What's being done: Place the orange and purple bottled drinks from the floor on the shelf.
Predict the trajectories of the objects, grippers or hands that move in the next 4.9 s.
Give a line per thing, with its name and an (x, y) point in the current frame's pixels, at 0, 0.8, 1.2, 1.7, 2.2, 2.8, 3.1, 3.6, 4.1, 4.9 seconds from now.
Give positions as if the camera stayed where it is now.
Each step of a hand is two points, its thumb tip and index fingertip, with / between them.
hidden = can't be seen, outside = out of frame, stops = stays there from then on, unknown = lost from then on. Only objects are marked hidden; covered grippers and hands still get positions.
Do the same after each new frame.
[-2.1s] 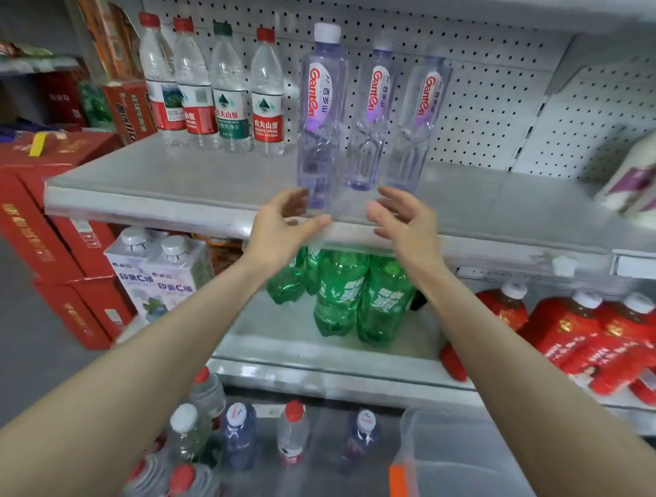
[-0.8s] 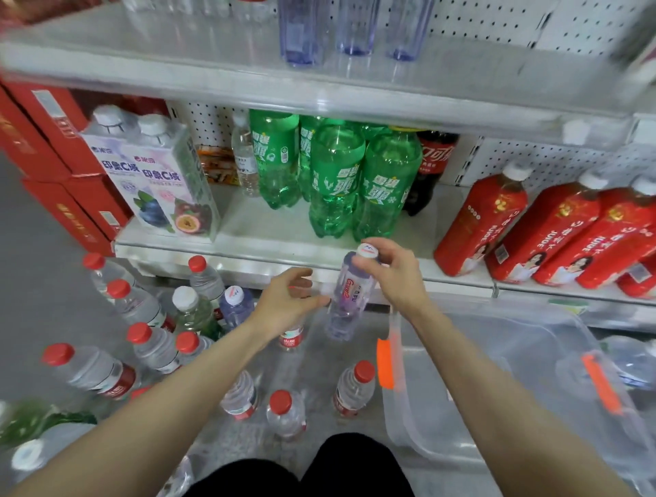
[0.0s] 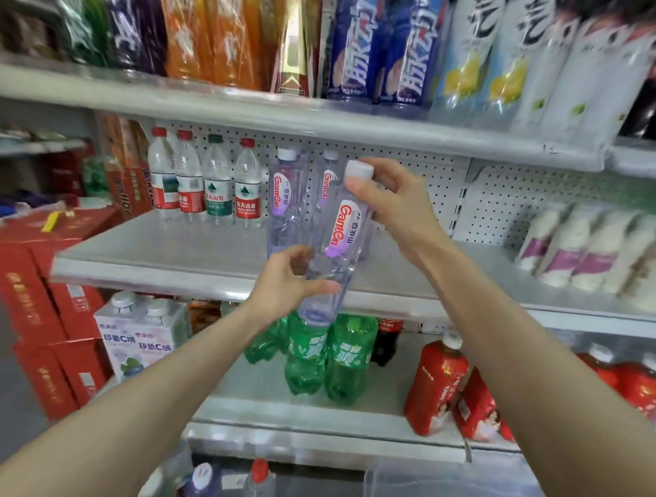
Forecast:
purple Ganten water bottle: (336, 246) (324, 211) (328, 216) (327, 221) (327, 221) (328, 218) (326, 208) stops
purple Ganten water bottle: (202, 482) (202, 482) (202, 482) (202, 482) (202, 482) (202, 482) (202, 482) (202, 482) (202, 482) outside
left hand: (337, 287)/(321, 255) (322, 247)/(303, 215) (313, 247)/(305, 223) (309, 236)/(309, 228) (305, 236)/(308, 235) (304, 233)/(308, 233) (304, 239)/(306, 238) (297, 351)/(292, 340) (238, 460)/(232, 447) (211, 482)/(204, 470)
right hand: (344, 178)/(353, 161) (317, 188)/(337, 158) (324, 194)/(339, 165) (323, 190)/(343, 169) (342, 235)/(337, 231) (335, 231)/(333, 230) (343, 236)/(341, 233) (342, 339)/(342, 331) (295, 451)/(296, 444) (272, 470)/(267, 469)

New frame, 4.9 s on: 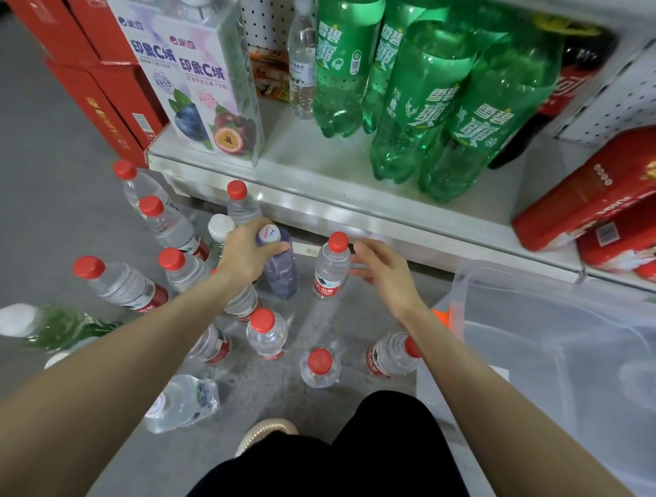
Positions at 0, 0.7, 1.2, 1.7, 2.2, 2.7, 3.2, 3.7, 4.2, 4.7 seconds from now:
purple Ganten water bottle: (278, 261) (346, 102) outside outside outside outside outside outside outside outside
left hand: (286, 242)/(278, 230) outside unknown
right hand: (356, 244)/(351, 242) (373, 110)/(379, 58) outside outside outside outside outside outside outside outside

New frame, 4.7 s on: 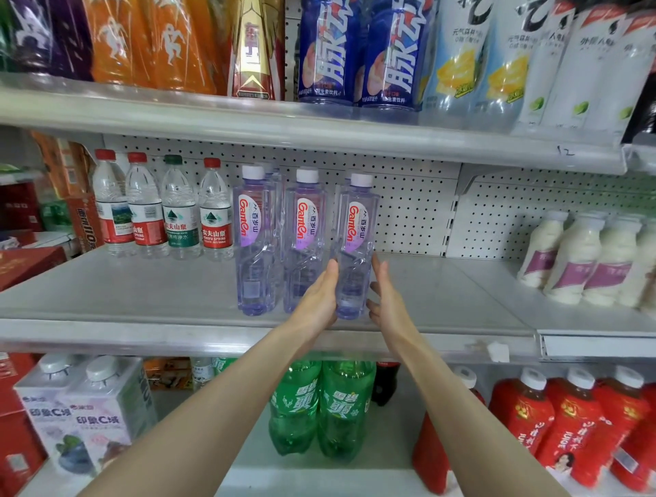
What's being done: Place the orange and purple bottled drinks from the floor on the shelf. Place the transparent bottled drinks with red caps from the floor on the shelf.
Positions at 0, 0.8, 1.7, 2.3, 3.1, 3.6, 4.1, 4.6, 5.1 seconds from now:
clear water bottle with red cap: outside outside outside outside outside (171, 492) (43, 386) outside outside
left hand: (333, 258)/(335, 256) (339, 262)/(339, 262) (256, 487)/(253, 460) outside (232, 465)/(230, 450) (209, 327)/(210, 317) (53, 324)/(107, 318) outside outside
right hand: (382, 254)/(361, 255) (376, 262)/(354, 272) (297, 461)/(299, 444) outside outside/(244, 496) (205, 451)/(209, 390) (127, 355)/(142, 300) outside outside

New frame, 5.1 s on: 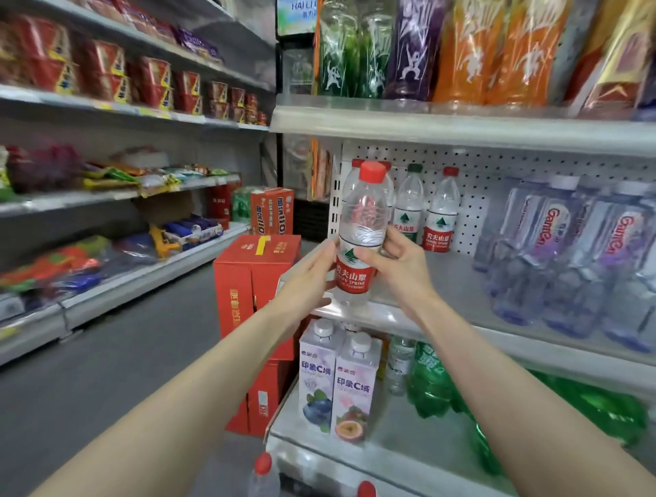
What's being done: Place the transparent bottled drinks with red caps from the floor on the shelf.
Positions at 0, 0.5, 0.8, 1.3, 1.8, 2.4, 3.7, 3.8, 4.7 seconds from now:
clear water bottle with red cap: (361, 234) (358, 226) (348, 218) stops
clear water bottle with red cap: (366, 490) (366, 490) (366, 490) (366, 490) (366, 490) (366, 490) (366, 490) (366, 490) outside
left hand: (332, 236)/(341, 229) (339, 214)/(343, 217) (325, 209)/(334, 212) (315, 220)/(332, 226) (322, 215)/(336, 225) (322, 216)/(335, 225) (335, 364)/(339, 358) (337, 388)/(340, 383) (325, 470)/(323, 466)
right hand: (353, 253)/(365, 222) (352, 236)/(365, 213) (341, 226)/(353, 206) (345, 230)/(359, 217) (361, 220)/(356, 229) (355, 218)/(346, 219) (372, 354)/(375, 343) (373, 382)/(376, 371) outside/(360, 477)

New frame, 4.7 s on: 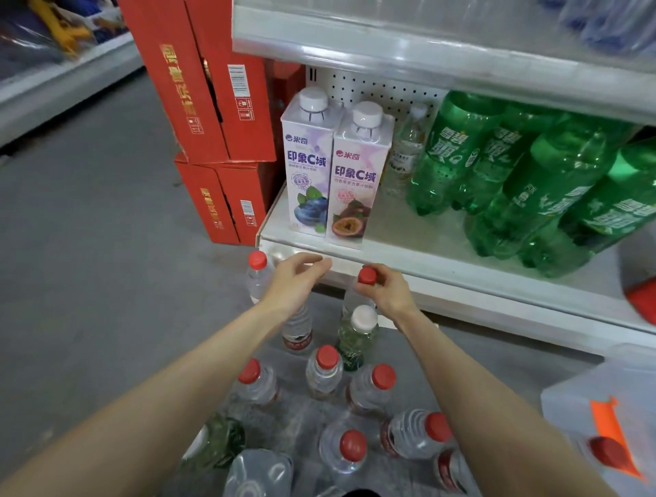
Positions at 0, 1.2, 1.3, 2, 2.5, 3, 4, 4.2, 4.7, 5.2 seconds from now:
clear water bottle with red cap: (360, 292) outside outside outside outside outside outside outside outside outside
left hand: (329, 259)/(326, 257) outside outside outside outside outside outside outside outside outside
right hand: (353, 286)/(361, 267) outside outside outside outside outside outside outside outside outside

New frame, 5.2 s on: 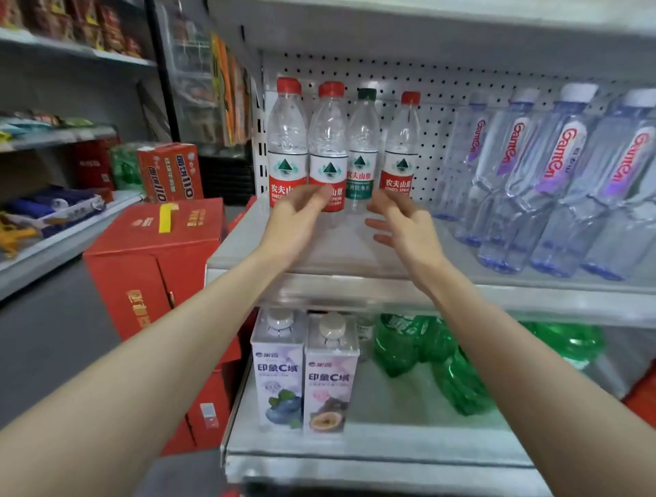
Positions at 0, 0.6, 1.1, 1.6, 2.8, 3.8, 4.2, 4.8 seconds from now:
left hand: (326, 185)/(326, 187) (355, 389)/(357, 377) (345, 486)/(343, 473) (340, 480)/(336, 467) outside outside outside outside
right hand: (375, 193)/(375, 189) (409, 385)/(407, 376) outside outside outside outside outside outside

